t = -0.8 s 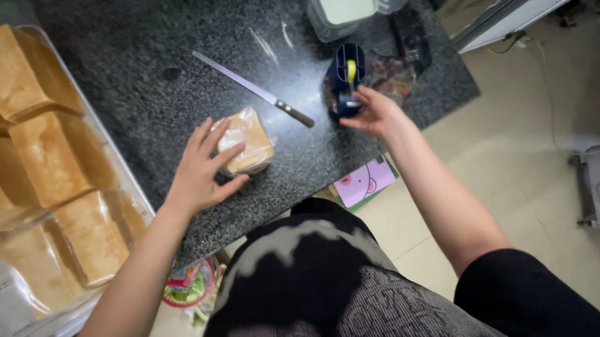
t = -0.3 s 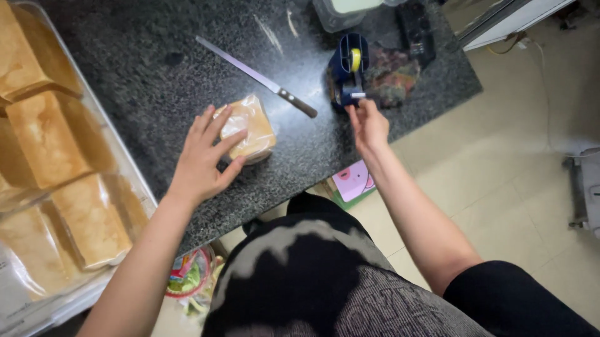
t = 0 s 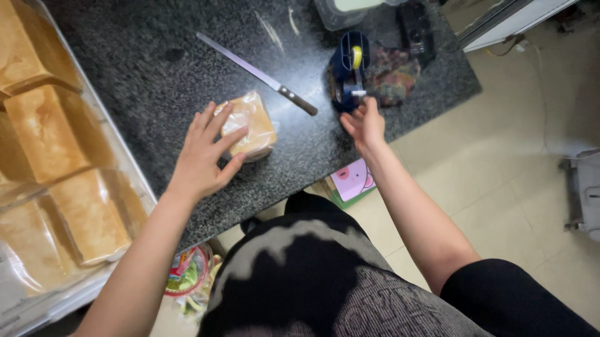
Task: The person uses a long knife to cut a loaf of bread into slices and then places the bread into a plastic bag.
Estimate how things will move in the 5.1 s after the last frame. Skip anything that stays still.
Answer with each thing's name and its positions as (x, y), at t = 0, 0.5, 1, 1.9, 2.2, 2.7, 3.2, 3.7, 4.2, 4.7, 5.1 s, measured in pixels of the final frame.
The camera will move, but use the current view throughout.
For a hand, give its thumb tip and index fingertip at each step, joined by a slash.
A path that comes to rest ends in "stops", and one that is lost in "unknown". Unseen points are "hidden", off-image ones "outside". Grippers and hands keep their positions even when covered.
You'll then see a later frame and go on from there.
bread loaf in clear plastic bag: (247, 126) (246, 129) (247, 133) (241, 131) (237, 129) (234, 128) (232, 124) (240, 127) (236, 120) (234, 132) (234, 141)
left hand: (243, 155)/(246, 130) (243, 156)/(246, 131) (241, 159)/(245, 136) (230, 160)/(216, 124) (235, 162)/(240, 138) (247, 160)/(238, 136) (239, 151)/(233, 133) (259, 157)/(236, 86) (256, 149)/(199, 58) (235, 180)/(162, 136) (248, 164)/(207, 127)
right hand: (367, 99)/(360, 106) (365, 100)/(355, 111) (333, 121)/(330, 122) (263, 157)/(279, 131) (268, 160)/(278, 141) (276, 161)/(279, 160) (282, 164)/(274, 172) (304, 150)/(303, 158) (280, 150)/(237, 168) (280, 107)/(260, 115) (256, 140)/(265, 107)

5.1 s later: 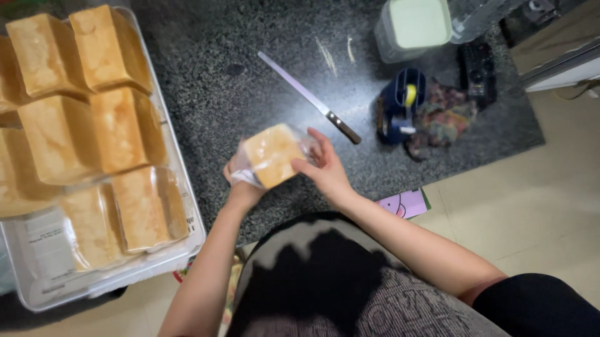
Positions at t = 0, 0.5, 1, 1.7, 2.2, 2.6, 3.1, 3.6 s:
bread loaf in clear plastic bag: (274, 156) (271, 161) (266, 164) (260, 159) (249, 162) (248, 161) (244, 161) (242, 159)
left hand: (282, 178)/(250, 138) (238, 191)/(228, 182) (225, 185)/(227, 187) (217, 132)/(228, 132) (254, 201)/(266, 173) (273, 200)/(263, 180) (272, 188)/(262, 180) (259, 180)/(253, 179)
right hand: (296, 162)/(309, 130) (311, 147)/(313, 143) (314, 142)/(310, 132) (307, 177)/(310, 168) (299, 192)/(271, 166) (285, 194)/(270, 178) (270, 184)/(271, 175) (265, 169)/(269, 166)

